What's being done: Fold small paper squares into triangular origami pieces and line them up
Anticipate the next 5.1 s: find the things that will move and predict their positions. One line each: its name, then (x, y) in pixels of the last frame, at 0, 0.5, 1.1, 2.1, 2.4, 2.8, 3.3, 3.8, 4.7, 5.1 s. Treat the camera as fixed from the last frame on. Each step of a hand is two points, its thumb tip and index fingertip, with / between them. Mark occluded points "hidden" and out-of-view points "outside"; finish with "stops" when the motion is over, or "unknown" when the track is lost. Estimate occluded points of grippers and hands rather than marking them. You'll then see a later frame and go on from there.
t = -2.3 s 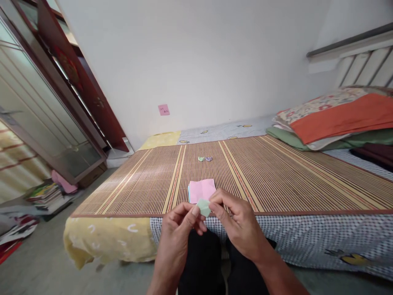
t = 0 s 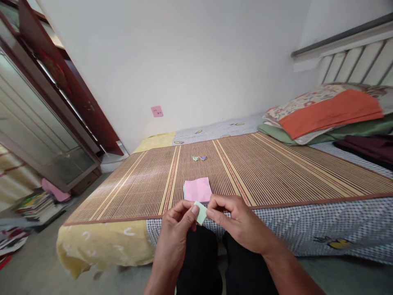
light green origami paper: (201, 213) (198, 214) (200, 211) (201, 212) (198, 208) (196, 203) (194, 203) (192, 201) (190, 201) (193, 200)
left hand: (200, 205)/(201, 213) (198, 206)/(194, 218) (195, 200)/(194, 202) (197, 212)/(198, 217) (197, 210)/(198, 213) (196, 211)/(194, 207) (196, 207)/(194, 207) (195, 205)/(191, 206) (192, 201)/(190, 205) (196, 201)/(194, 203)
right hand: (206, 210)/(214, 223) (204, 211)/(200, 209) (204, 214)/(202, 211) (205, 211)/(206, 218) (203, 210)/(205, 217) (203, 206)/(199, 212) (199, 203)/(201, 210) (196, 202)/(198, 208) (194, 200)/(196, 207) (198, 198)/(200, 205)

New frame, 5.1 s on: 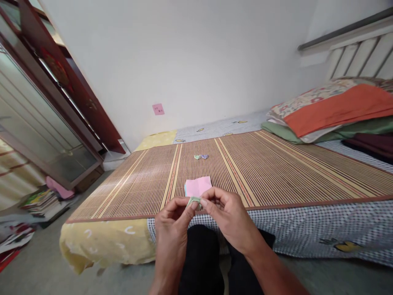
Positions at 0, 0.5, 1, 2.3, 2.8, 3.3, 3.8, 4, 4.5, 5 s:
light green origami paper: (194, 201) (198, 202) (203, 201) (206, 204) (210, 206) (210, 205) (210, 204) (209, 207) (205, 205) (203, 198)
left hand: (197, 202)/(195, 204) (201, 201)/(199, 206) (206, 202)/(204, 207) (206, 203)/(205, 211) (211, 206)/(207, 213) (209, 205)/(207, 206) (207, 209)/(208, 199) (205, 208)/(207, 206) (206, 211)/(202, 202) (202, 205)/(199, 203)
right hand: (199, 198)/(201, 206) (203, 199)/(205, 207) (206, 200)/(211, 209) (209, 205)/(216, 215) (211, 213)/(214, 211) (211, 207)/(216, 214) (216, 205)/(214, 212) (218, 208)/(208, 214) (214, 206)/(207, 208) (209, 204)/(208, 209)

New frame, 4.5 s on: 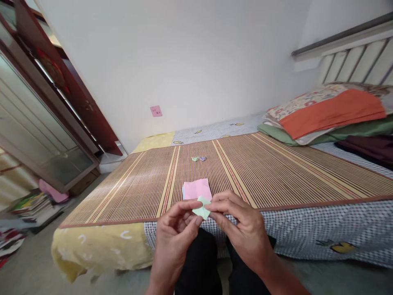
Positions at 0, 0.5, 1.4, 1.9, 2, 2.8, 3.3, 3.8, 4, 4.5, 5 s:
light green origami paper: (203, 208) (200, 201) (198, 200) (202, 197) (202, 198) (201, 200) (199, 202) (203, 205) (205, 205) (207, 211) (206, 207)
left hand: (203, 215)/(199, 205) (200, 208)/(197, 206) (197, 202)/(189, 204) (203, 203)/(195, 195) (200, 201)/(201, 199) (201, 202)/(205, 208) (202, 203)/(202, 211) (203, 202)/(203, 213) (205, 203)/(206, 214) (211, 212)/(211, 227) (205, 207)/(205, 219)
right hand: (212, 210)/(204, 211) (207, 207)/(205, 213) (202, 202)/(206, 209) (206, 197)/(207, 203) (207, 197)/(207, 204) (204, 201)/(206, 209) (205, 202)/(207, 211) (207, 205)/(213, 218) (206, 208)/(209, 222) (212, 207)/(214, 219) (207, 203)/(209, 215)

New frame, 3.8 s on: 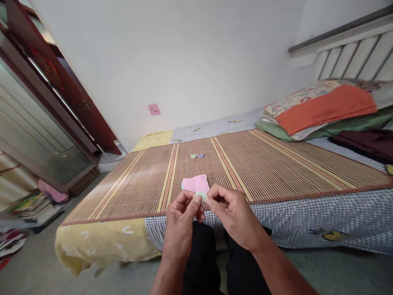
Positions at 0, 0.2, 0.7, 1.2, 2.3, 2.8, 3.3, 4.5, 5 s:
light green origami paper: (201, 197) (202, 197) (205, 202) (203, 199) (205, 199) (201, 194) (203, 194) (204, 203) (206, 205)
left hand: (201, 194)/(201, 204) (202, 195)/(204, 205) (208, 203)/(208, 216) (203, 199)/(202, 210) (201, 197)/(203, 200) (196, 194)/(195, 197) (198, 193)/(198, 193) (204, 198)/(204, 204) (207, 200)/(206, 206)
right hand: (204, 197)/(210, 208) (203, 199)/(206, 212) (209, 197)/(211, 208) (204, 195)/(207, 205) (209, 199)/(212, 210) (208, 195)/(208, 195) (209, 191)/(209, 194) (209, 196)/(206, 202) (211, 196)/(211, 205)

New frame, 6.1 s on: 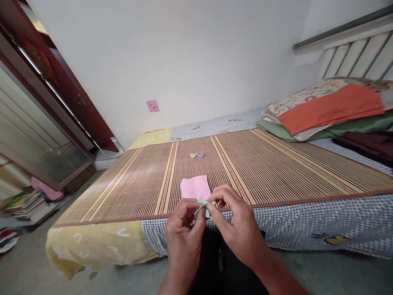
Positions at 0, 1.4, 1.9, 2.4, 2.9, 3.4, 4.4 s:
light green origami paper: (204, 206) (207, 206) (203, 204) (202, 201) (215, 214) (217, 228) (205, 211)
left hand: (204, 209)/(206, 210) (206, 209)/(209, 208) (203, 208)/(208, 207) (202, 203)/(202, 202) (206, 209)/(210, 203) (212, 225)/(217, 224) (209, 210)/(208, 216)
right hand: (211, 203)/(209, 207) (214, 199)/(209, 202) (211, 195)/(207, 201) (209, 196)/(208, 201) (210, 199)/(210, 206) (207, 215)/(211, 214) (212, 207)/(209, 210)

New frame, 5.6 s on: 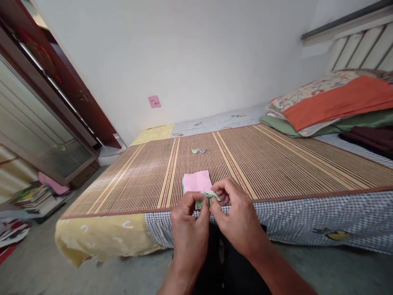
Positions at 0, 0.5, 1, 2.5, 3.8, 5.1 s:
light green origami paper: (208, 198) (211, 196) (216, 195) (208, 200) (204, 194) (206, 196)
left hand: (207, 199)/(210, 200) (208, 199)/(215, 198) (209, 198)/(218, 194) (209, 199)/(210, 201) (206, 195)/(204, 197) (205, 196)/(210, 199)
right hand: (216, 197)/(214, 196) (217, 195)/(211, 193) (222, 190)/(212, 193) (217, 194)/(214, 200) (215, 202)/(203, 205) (212, 195)/(207, 198)

